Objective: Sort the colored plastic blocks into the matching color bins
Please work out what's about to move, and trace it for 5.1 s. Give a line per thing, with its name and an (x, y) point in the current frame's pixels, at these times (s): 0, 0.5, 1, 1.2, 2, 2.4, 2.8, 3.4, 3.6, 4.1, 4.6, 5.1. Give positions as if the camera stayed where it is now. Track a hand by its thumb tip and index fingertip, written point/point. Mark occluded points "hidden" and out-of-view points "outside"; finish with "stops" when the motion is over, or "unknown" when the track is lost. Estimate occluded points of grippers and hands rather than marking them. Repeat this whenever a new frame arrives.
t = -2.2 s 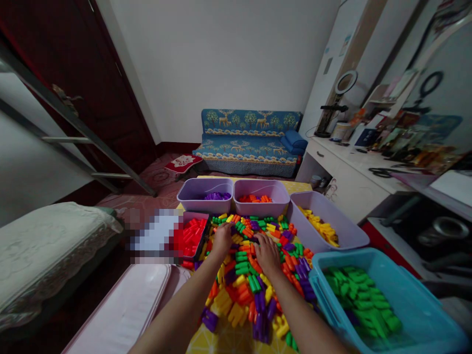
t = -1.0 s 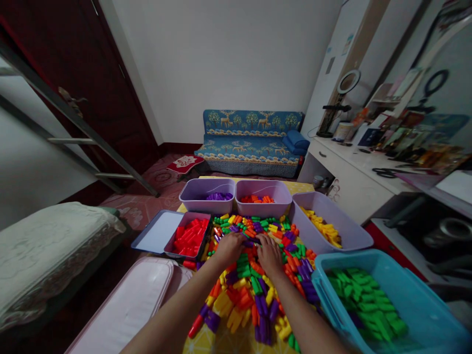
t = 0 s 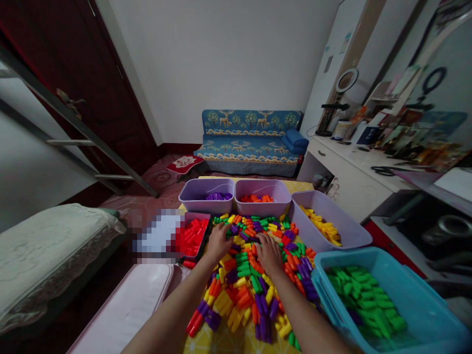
pile of mixed colored plastic blocks: (249, 271) (250, 272) (256, 271) (257, 270) (259, 271) (255, 272) (253, 274) (251, 269) (254, 263) (253, 258) (253, 259) (256, 255)
left hand: (233, 238)/(233, 226) (242, 246)/(243, 239) (242, 246)/(243, 240) (242, 246)/(243, 240) (242, 246)/(243, 240) (241, 246)/(243, 240) (237, 247)/(240, 240) (213, 342)/(217, 305) (224, 329)/(229, 298) (231, 280)/(232, 264) (194, 276)/(190, 264) (222, 297)/(226, 276)
right hand: (258, 243)/(255, 236) (260, 244)/(255, 236) (284, 270)/(296, 257) (280, 244)/(288, 240) outside/(322, 342) (266, 269)/(277, 251) (253, 272)/(260, 247) (255, 344)/(266, 299) (251, 325)/(260, 291) (266, 272)/(267, 253) stops

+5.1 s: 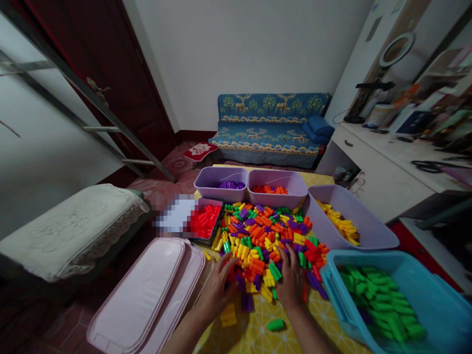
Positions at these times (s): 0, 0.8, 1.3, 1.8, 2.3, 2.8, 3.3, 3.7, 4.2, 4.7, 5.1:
left hand: (231, 277)/(236, 260) (208, 259)/(208, 255) (212, 258)/(214, 258) (236, 241)/(228, 229) (252, 234)/(251, 224) (262, 266)/(266, 246) (247, 298)/(259, 284) (265, 252)/(279, 235) (247, 248)/(249, 233) (250, 273)/(246, 253) (255, 244)/(260, 232)

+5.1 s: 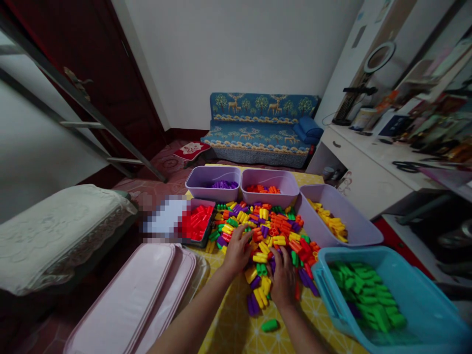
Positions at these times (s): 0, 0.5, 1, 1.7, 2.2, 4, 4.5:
yellow plastic block: hidden hidden hidden (270, 240) (326, 214) hidden hidden
green plastic block: (270, 325) (270, 326) (270, 305) stops
left hand: (249, 245)/(254, 232) (243, 247)/(244, 234) (242, 247)/(244, 232) (252, 239)/(247, 223) (255, 244)/(249, 227) stops
right hand: (270, 261)/(271, 249) (267, 283)/(272, 260) (272, 245)/(268, 238) (267, 236)/(274, 239) (323, 219)/(324, 217) unknown

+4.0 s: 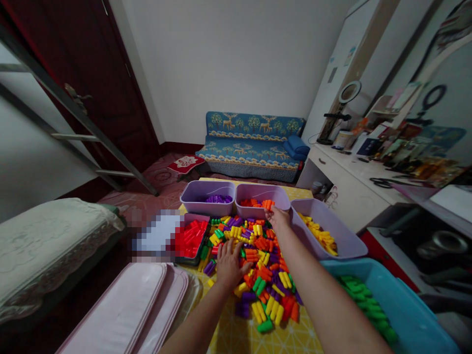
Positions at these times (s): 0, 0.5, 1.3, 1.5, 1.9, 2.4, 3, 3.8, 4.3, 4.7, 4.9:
orange plastic block: hidden hidden (260, 254) (255, 257) (260, 240) (267, 203) hidden hidden hidden hidden hidden
purple plastic block: hidden hidden hidden hidden hidden hidden hidden hidden (237, 258) (230, 250) (226, 238)
orange plastic block: hidden hidden hidden hidden hidden hidden hidden (265, 262) (259, 267) (254, 262) (254, 262)
left hand: (248, 263)/(242, 243) (249, 263)/(243, 243) (248, 259)/(243, 243) (245, 255)/(246, 248) (250, 264)/(247, 247) (252, 267)/(245, 245) (252, 264)/(245, 246) (243, 259)/(247, 247) (246, 255)/(242, 251) (234, 253)/(229, 244) (227, 241)/(225, 233)

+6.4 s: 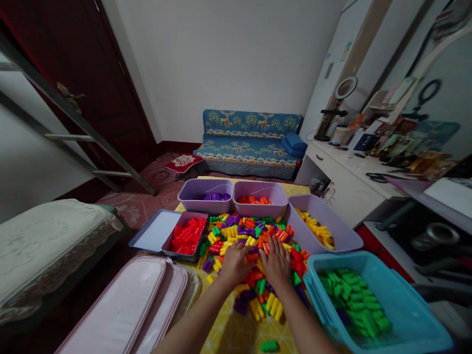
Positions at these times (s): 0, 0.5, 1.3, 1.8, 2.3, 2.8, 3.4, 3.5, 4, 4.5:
orange plastic block: (251, 258) (242, 246) (239, 206) hidden hidden hidden hidden hidden hidden hidden
yellow plastic block: hidden hidden hidden hidden hidden (231, 232) (244, 239) (254, 236) (309, 221) hidden
left hand: (254, 265)/(256, 251) (242, 244)/(242, 241) (236, 204)/(236, 203) (237, 210)/(236, 203) (231, 258)/(231, 248) (228, 257)/(231, 247) (229, 256)/(230, 245) (230, 256)/(231, 246) (244, 256)/(242, 239) (247, 265)/(246, 250)
right hand: (262, 249)/(270, 237) (263, 250)/(269, 238) (263, 250)/(269, 239) (263, 250)/(269, 238) (262, 249)/(265, 237) (232, 239)/(227, 231) (246, 241)/(244, 236) (254, 238)/(253, 238) (305, 220)/(302, 221) (282, 232)/(286, 230)

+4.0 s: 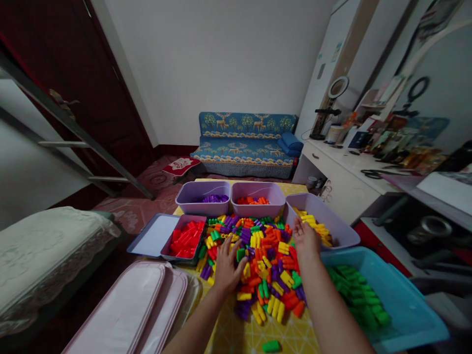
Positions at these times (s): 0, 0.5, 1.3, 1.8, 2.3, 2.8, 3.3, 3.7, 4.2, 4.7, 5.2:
left hand: (244, 257)/(241, 241) (248, 266)/(246, 251) (247, 265)/(234, 240) (246, 265)/(236, 242) (240, 260)/(232, 243) (238, 260)/(231, 243) (234, 259)/(230, 245) (234, 258)/(230, 244) (242, 318)/(243, 281) (239, 246)/(244, 228) (240, 248)/(240, 235)
right hand: (302, 219)/(300, 220) (281, 232)/(285, 229) (247, 248)/(250, 237) (281, 303)/(295, 283) (273, 256)/(282, 250) (273, 249)/(276, 245) (257, 275)/(263, 251) (262, 313)/(277, 280) (259, 256)/(268, 244) (256, 251)/(258, 241) (250, 246)/(251, 242)

